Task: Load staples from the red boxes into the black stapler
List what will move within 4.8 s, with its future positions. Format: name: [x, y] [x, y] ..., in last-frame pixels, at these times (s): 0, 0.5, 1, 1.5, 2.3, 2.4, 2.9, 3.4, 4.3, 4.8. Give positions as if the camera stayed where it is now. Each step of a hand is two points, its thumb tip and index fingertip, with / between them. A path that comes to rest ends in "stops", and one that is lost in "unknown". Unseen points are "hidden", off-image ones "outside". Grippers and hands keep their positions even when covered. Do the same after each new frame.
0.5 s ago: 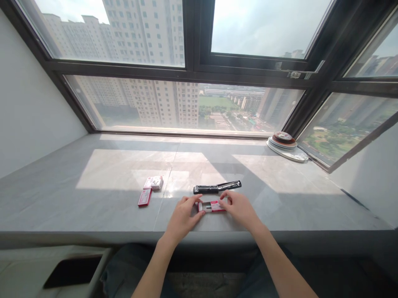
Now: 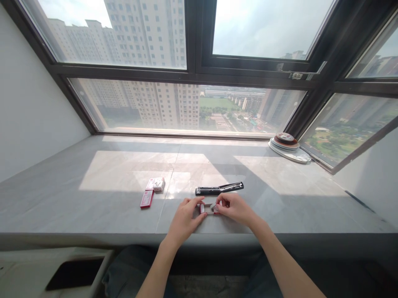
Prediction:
black stapler: [220, 190] [220, 190] [220, 192] [221, 194] [221, 194] [221, 194] [205, 197] [219, 190] [216, 200] [217, 200]
left hand: [204, 214]/[205, 198] [208, 208]/[210, 205] [204, 200]/[202, 195] [204, 204]/[203, 198] [206, 204]/[203, 199] [206, 204]/[203, 199] [203, 204]/[202, 198] [208, 219]/[227, 211] [215, 216]/[211, 199] [168, 197]/[165, 190]
right hand: [219, 207]/[218, 208] [223, 215]/[222, 207] [212, 201]/[209, 200] [209, 199]/[206, 195] [241, 188]/[237, 186] [235, 185]/[232, 182] [206, 199]/[205, 194] [219, 187]/[219, 187] [219, 197]/[215, 196] [220, 198]/[218, 194]

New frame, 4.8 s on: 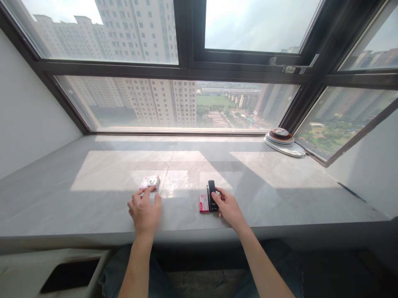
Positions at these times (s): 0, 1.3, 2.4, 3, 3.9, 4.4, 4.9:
black stapler: [212, 196] [212, 197] [213, 195] [213, 196] [232, 189] [268, 181] [268, 181]
red staple box: [204, 203] [204, 203] [204, 203] [207, 206] [228, 202] [264, 191] [263, 192]
red staple box: [140, 198] [140, 198] [140, 198] [206, 206] [227, 199] [264, 189] [263, 190]
red staple box: [145, 182] [146, 182] [204, 198] [206, 199] [227, 194] [263, 185] [262, 185]
small white patterned box: [154, 181] [154, 181] [154, 181] [166, 183] [221, 181] [256, 174] [255, 176]
left hand: [161, 195]/[158, 188] [154, 179]/[156, 170] [213, 213]/[209, 191] [164, 177]/[162, 180] [224, 181]/[219, 181] [261, 170]/[252, 172] [227, 190]/[227, 184]
right hand: [215, 194]/[213, 190] [215, 194]/[213, 191] [214, 193]/[212, 193] [210, 215]/[211, 196] [232, 206]/[229, 196] [267, 196]/[264, 188] [237, 193]/[234, 183]

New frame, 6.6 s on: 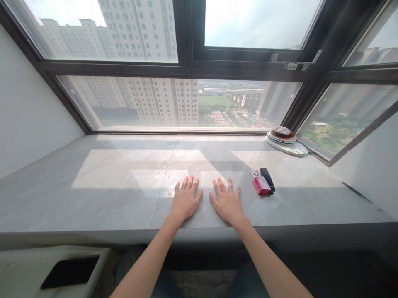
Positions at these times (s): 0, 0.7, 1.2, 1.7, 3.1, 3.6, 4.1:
left hand: [201, 191]/[200, 179] [200, 192]/[199, 180] [199, 195]/[199, 182] [202, 198]/[199, 183] [209, 189]/[211, 203] [205, 185]/[212, 190] [205, 185]/[214, 191]
right hand: [212, 194]/[215, 181] [212, 195]/[214, 181] [212, 195]/[214, 182] [212, 195]/[214, 182] [206, 203]/[209, 208] [205, 202]/[205, 206] [204, 202]/[206, 209]

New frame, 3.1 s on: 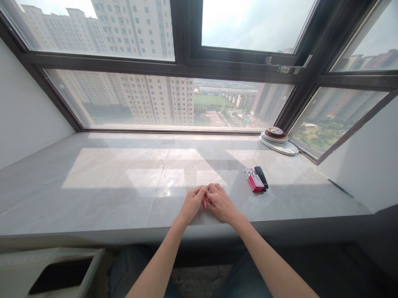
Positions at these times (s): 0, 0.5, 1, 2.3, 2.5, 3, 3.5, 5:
black stapler: [261, 177] [261, 177] [261, 177] [212, 180] [211, 182] [218, 184] [219, 185] [196, 192]
red staple box: [257, 188] [257, 188] [257, 188] [205, 192] [201, 191] [193, 188] [193, 188] hidden
red staple box: [256, 185] [256, 185] [256, 185] [205, 189] [199, 190] [182, 192] [165, 195] [164, 196]
red staple box: [256, 181] [256, 181] [256, 181] [204, 183] [199, 183] [175, 176] stops
small white patterned box: [249, 172] [249, 172] [249, 172] [203, 172] [198, 173] stops
left hand: [206, 187]/[208, 200] [202, 182]/[209, 188] [202, 183]/[210, 188] [200, 186]/[194, 177] [205, 185]/[194, 175] [178, 178]/[173, 177] [172, 196]/[166, 189] [199, 207]/[202, 194]
right hand: [203, 200]/[206, 205] [201, 199]/[202, 204] [201, 199]/[203, 206] [212, 177]/[211, 181] [211, 177]/[210, 182] [220, 181]/[218, 183] [220, 181]/[219, 182] [192, 187]/[197, 185]

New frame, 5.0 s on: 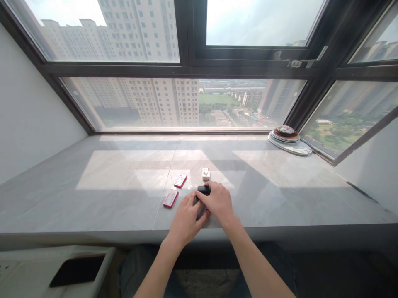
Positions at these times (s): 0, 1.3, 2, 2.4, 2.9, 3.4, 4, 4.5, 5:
black stapler: [203, 195] [223, 191] [223, 192] [224, 192] [223, 192] [223, 192] [223, 192] [220, 191] [207, 192]
red staple box: hidden [217, 205] [204, 206] [204, 206] [214, 205] stops
left hand: [206, 211]/[209, 198] [205, 213]/[205, 205] [204, 212]/[206, 202] [203, 212]/[204, 196] [200, 207]/[199, 202] [203, 203]/[203, 208] [207, 203]/[206, 205] [207, 202]/[206, 201] [211, 205]/[209, 205]
right hand: [199, 191]/[204, 188] [226, 201]/[229, 208] [202, 193]/[204, 193] [202, 196]/[201, 197] [226, 202]/[227, 205] [228, 205]/[228, 208] [229, 206]/[230, 207] [235, 187]/[234, 181] [206, 195]/[207, 190]

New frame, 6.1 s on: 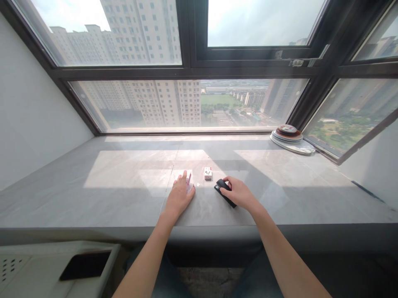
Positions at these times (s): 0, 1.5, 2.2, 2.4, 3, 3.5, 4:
black stapler: [225, 193] [168, 187] stops
red staple box: [187, 180] hidden [156, 180] stops
left hand: [193, 187]/[189, 172] [161, 187]/[166, 179] [211, 197]/[209, 184] stops
right hand: [222, 188]/[223, 185] [169, 179]/[170, 182] [222, 195]/[222, 183] [221, 197]/[222, 184] unknown

